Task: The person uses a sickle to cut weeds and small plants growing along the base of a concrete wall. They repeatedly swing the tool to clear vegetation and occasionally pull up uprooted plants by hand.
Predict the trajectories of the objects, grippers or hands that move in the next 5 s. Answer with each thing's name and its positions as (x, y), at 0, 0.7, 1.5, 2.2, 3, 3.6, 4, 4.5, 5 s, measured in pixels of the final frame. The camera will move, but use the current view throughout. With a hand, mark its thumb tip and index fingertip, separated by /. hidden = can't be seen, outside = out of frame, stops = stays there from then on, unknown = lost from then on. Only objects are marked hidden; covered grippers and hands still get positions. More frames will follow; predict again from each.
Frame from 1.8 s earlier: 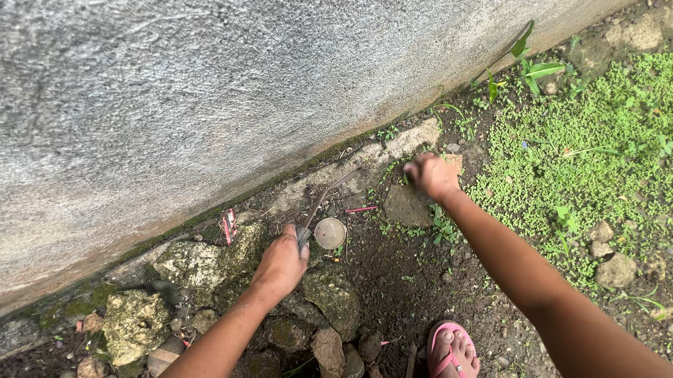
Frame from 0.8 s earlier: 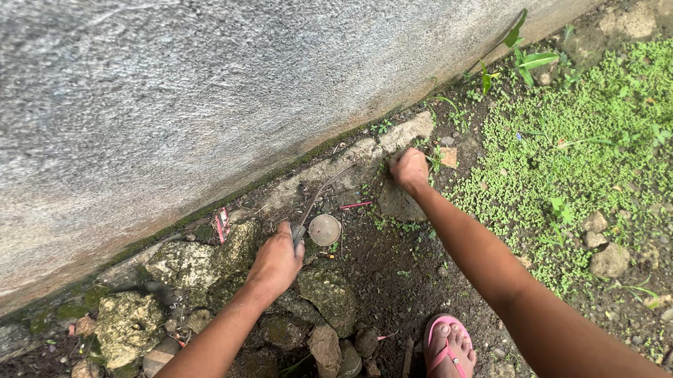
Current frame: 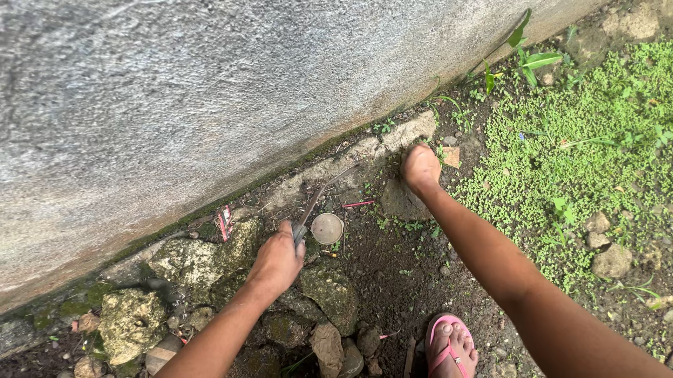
sickle with dark handle: (307, 212) (306, 213) (309, 213) (312, 214) (315, 214) (333, 205) (417, 222) (351, 233) (357, 232)
left hand: (298, 246)/(290, 237) (295, 250)/(289, 243) (298, 249)/(292, 244) (299, 252)/(295, 244) (302, 251)/(294, 240) (331, 239)/(318, 232) (407, 252)/(397, 244) (367, 261)/(360, 258) (361, 262)/(349, 257)
right hand: (410, 153)/(408, 161) (383, 178)/(382, 180) (382, 209)/(377, 209) (383, 211)/(383, 210) (381, 227)/(381, 218) (432, 179)/(428, 147) (415, 270)/(407, 268) (411, 271)/(390, 260) (449, 234)/(437, 229)

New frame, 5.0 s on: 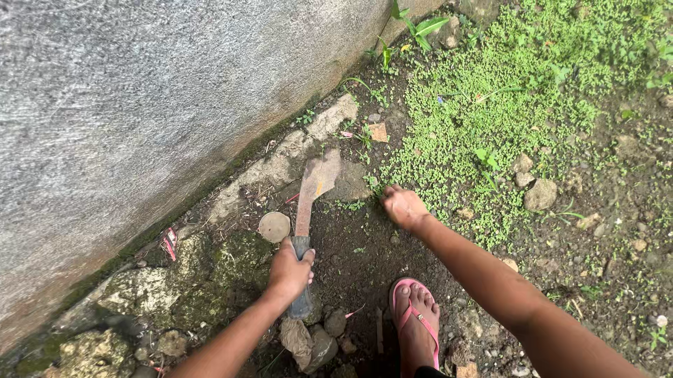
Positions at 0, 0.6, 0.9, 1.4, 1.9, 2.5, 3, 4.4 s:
left hand: (314, 250)/(303, 248) (313, 247)/(301, 243) (312, 247)/(302, 244) (310, 245)/(298, 241) (309, 245)/(300, 241) (308, 245)/(297, 240) (309, 246)/(294, 238) (301, 252)/(292, 250)
right hand: (400, 204)/(390, 202) (379, 184)/(382, 178) (395, 183)/(394, 184) (387, 186)/(388, 184) (373, 184)/(370, 168) (384, 176)/(385, 169) (381, 174)/(380, 168) (363, 204)/(365, 205)

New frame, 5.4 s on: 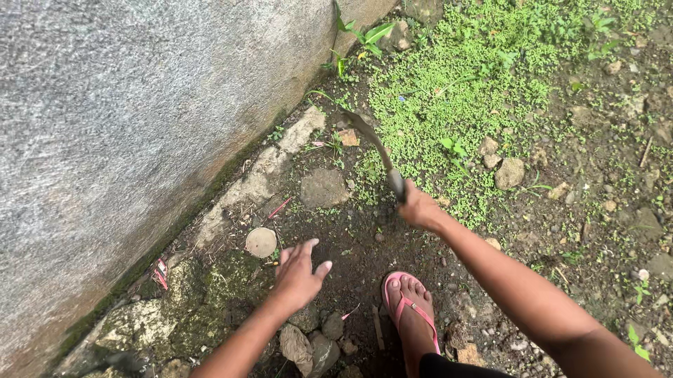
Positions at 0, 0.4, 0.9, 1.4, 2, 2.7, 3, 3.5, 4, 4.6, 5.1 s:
sickle with dark handle: (384, 158) (363, 179) (406, 180) (414, 172) (402, 197) (393, 249) (406, 205) (394, 222) (380, 229) (375, 255) (375, 249)
left hand: (330, 262)/(314, 237) (317, 274)/(302, 246) (313, 279)/(301, 248) (313, 279)/(304, 249) (312, 280)/(304, 249) (310, 281)/(304, 249) (308, 282)/(303, 249) (307, 283)/(303, 250) stops
right hand: (404, 204)/(403, 192) (397, 203)/(389, 179) (438, 210)/(430, 184) (443, 207)/(441, 185) (438, 234)/(429, 203) (452, 277)/(426, 249) (451, 252)/(429, 219) (442, 251)/(413, 222) (422, 273)/(399, 234) (424, 290)/(398, 251) (414, 283)/(396, 245)

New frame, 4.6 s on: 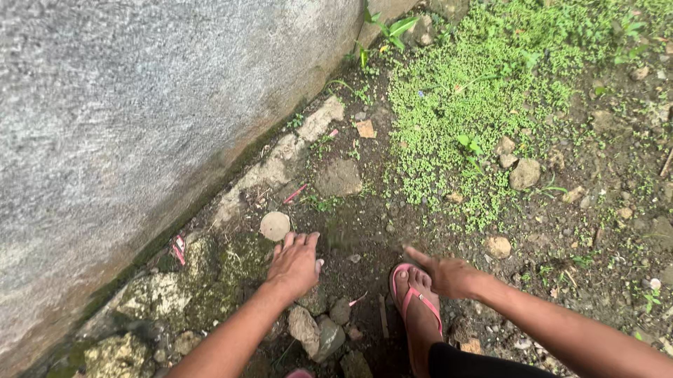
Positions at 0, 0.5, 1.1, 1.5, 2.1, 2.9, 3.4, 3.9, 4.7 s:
sickle with dark handle: (384, 243) (384, 237) (446, 164) (445, 182) (445, 193) (457, 241) (436, 245) (432, 235) (429, 225)
left hand: (317, 264)/(312, 233) (313, 266)/(313, 235) (320, 261)/(316, 232) (324, 260)/(319, 231) (329, 245)/(325, 212) (363, 234)/(357, 207) (370, 223)/(364, 196) (362, 215)/(357, 186) (362, 218)/(355, 190)
right hand: (431, 279)/(407, 240) (421, 272)/(405, 234) (470, 203)/(462, 166) (477, 221)/(461, 186) (467, 244)/(465, 201) (482, 286)/(475, 248) (442, 277)/(440, 266) (423, 270)/(424, 254) (423, 254)/(422, 240)

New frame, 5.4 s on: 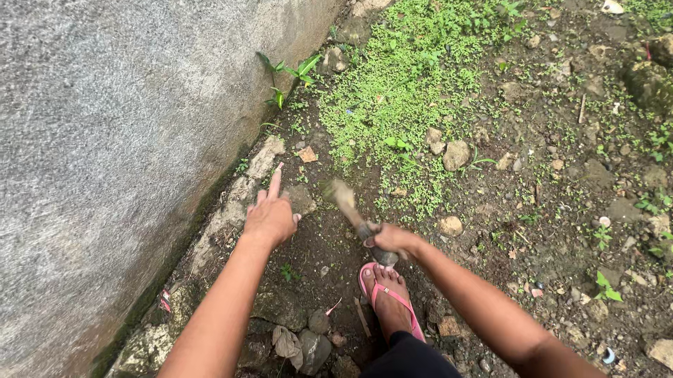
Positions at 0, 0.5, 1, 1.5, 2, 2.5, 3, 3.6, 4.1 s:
sickle with dark handle: (359, 223) (373, 187) (362, 198) (362, 186) (359, 184) (354, 186) (360, 208) (354, 214) (359, 187)
left hand: (296, 220)/(284, 194) (288, 216)/(279, 178) (289, 216)/(279, 181) (287, 217)/(278, 189) (286, 218)/(280, 190) (286, 219)/(281, 191) (286, 218)/(280, 189) (281, 218)/(277, 189) (277, 219)/(274, 190)
right hand: (366, 240)/(364, 230) (369, 218)/(368, 215) (365, 221)/(366, 208) (369, 209)/(365, 201) (364, 206)/(363, 197) (359, 209)/(360, 198) (368, 227)/(367, 217) (364, 237)/(360, 225) (356, 217)/(362, 202)

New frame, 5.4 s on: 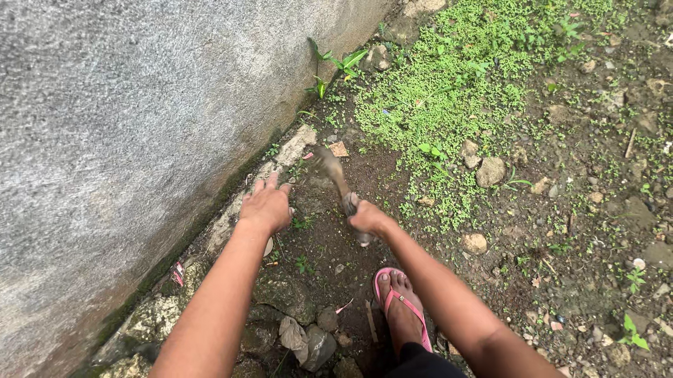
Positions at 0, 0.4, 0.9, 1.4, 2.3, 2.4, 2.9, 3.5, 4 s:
sickle with dark handle: (343, 191) (336, 196) (356, 225) (398, 234) (420, 266) (419, 267) (433, 270) (455, 280) (447, 275)
left hand: (280, 211)/(288, 187) (275, 214)/(279, 188) (273, 222)/(275, 197) (286, 216)/(298, 192) (309, 221)/(322, 200) (311, 221)/(325, 200) (313, 226)/(326, 202) (364, 262)/(369, 223) (421, 238)/(417, 200)
right hand: (352, 225)/(357, 217) (334, 230)/(336, 221) (378, 255)/(375, 232) (405, 266)/(400, 246) (437, 301)/(437, 286) (440, 301)/(437, 280) (445, 307)/(453, 294) (454, 319)/(452, 296) (458, 308)/(450, 296)

